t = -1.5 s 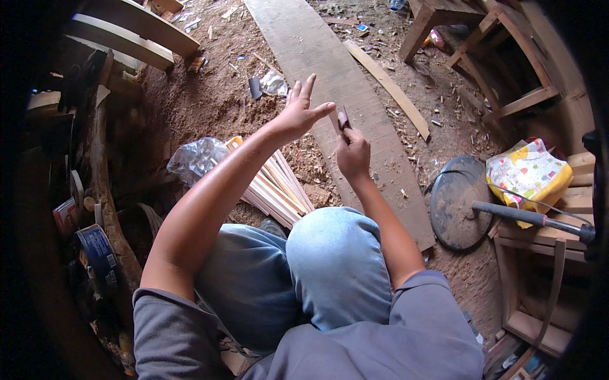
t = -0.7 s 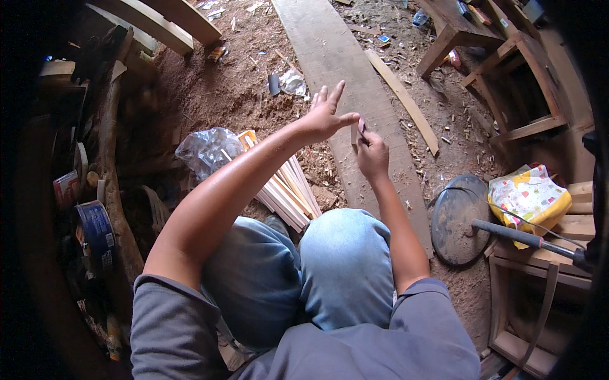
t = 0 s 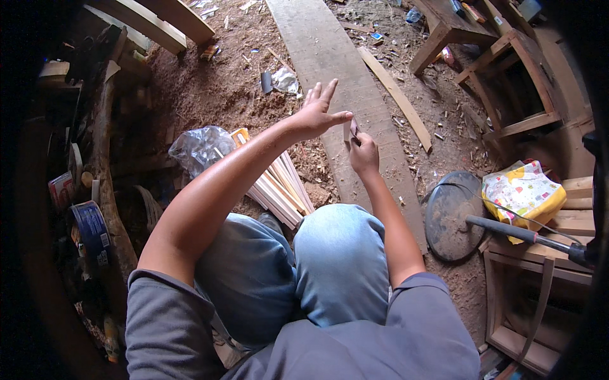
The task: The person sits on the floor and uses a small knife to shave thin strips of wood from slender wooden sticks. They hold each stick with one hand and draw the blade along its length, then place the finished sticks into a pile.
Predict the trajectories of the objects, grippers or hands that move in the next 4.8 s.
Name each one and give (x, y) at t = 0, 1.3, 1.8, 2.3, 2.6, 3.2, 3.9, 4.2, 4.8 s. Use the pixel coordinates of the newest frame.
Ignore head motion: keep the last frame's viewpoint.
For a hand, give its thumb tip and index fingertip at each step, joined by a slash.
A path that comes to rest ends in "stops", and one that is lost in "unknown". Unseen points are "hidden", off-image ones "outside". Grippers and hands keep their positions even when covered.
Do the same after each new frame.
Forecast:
folded sandpaper: (354, 130) (353, 122) (354, 115) (350, 119) (350, 119) (352, 138) (341, 136) (344, 146) (344, 148)
thin wooden stick: hidden (346, 126) (346, 126) (344, 126) (345, 129) (347, 136) (333, 135) stops
right hand: (354, 136)/(350, 131) (352, 134)/(350, 130) (352, 134)/(348, 132) (350, 131)/(347, 124) (347, 131)/(344, 117) (342, 143)/(340, 134) (343, 152)/(339, 143) (343, 156)/(342, 156) (345, 160)/(342, 156)

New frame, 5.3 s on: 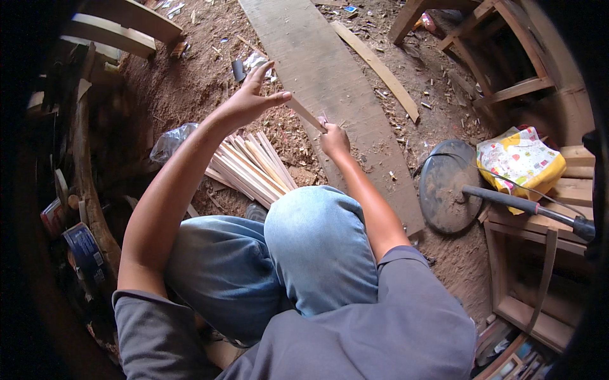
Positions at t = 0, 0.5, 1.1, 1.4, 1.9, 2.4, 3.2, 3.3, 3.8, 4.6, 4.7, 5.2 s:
folded sandpaper: (323, 122) (306, 108) (319, 120) (306, 107) (315, 105) (316, 108) (325, 100) (326, 100) (333, 109) (339, 117) (344, 104) (337, 119)
thin wooden stick: (306, 114) (303, 121) (308, 121) (300, 116) (306, 111) (310, 117) (317, 119) stops
left hand: (293, 98)/(272, 62) (294, 109)/(278, 66) (294, 109)/(278, 69) (292, 107)/(276, 69) (299, 101)/(290, 74) (300, 112)/(300, 75) (313, 107)/(298, 64) (314, 106)/(297, 63) (323, 105)/(300, 62) (329, 106)/(307, 64) (329, 106)/(307, 65) unknown
right hand: (324, 130)/(320, 126) (312, 129)/(306, 117) (323, 132)/(316, 124) (300, 123)/(299, 105) (310, 117)/(304, 107) (310, 121)/(302, 114) (320, 115)/(318, 129) (319, 115)/(317, 129) (326, 119)/(324, 131) (335, 122)/(332, 120) (335, 122)/(333, 119) (333, 126)/(333, 130)

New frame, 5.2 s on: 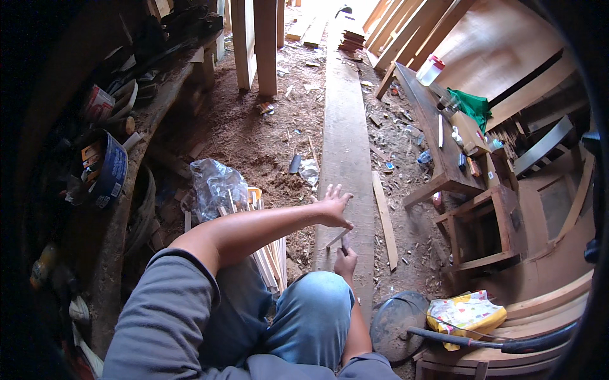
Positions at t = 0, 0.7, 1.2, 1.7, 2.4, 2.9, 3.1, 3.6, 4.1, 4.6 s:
folded sandpaper: (345, 243) (343, 241) (350, 237) (343, 242) (347, 240) (349, 240) (352, 237) (356, 237) (349, 241) (347, 239)
right hand: (340, 247)/(338, 249) (340, 248)/(339, 246) (340, 243)/(337, 244) (335, 246)/(337, 249) (347, 239)/(347, 235) (344, 240)/(345, 240) (348, 239)/(349, 231) (353, 240)/(356, 229) (345, 241)/(347, 232) (342, 244)/(347, 230)

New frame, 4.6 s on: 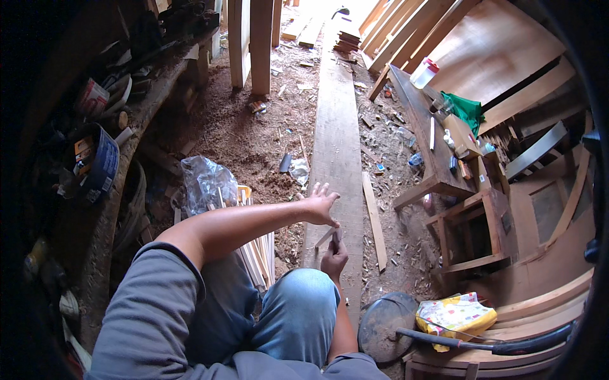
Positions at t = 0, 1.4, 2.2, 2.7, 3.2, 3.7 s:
folded sandpaper: (336, 238) (328, 241) (329, 247) (325, 246) stops
right hand: (331, 244)/(335, 230) (322, 240)/(326, 236) (325, 250)/(327, 242) (325, 251)/(327, 236) stops

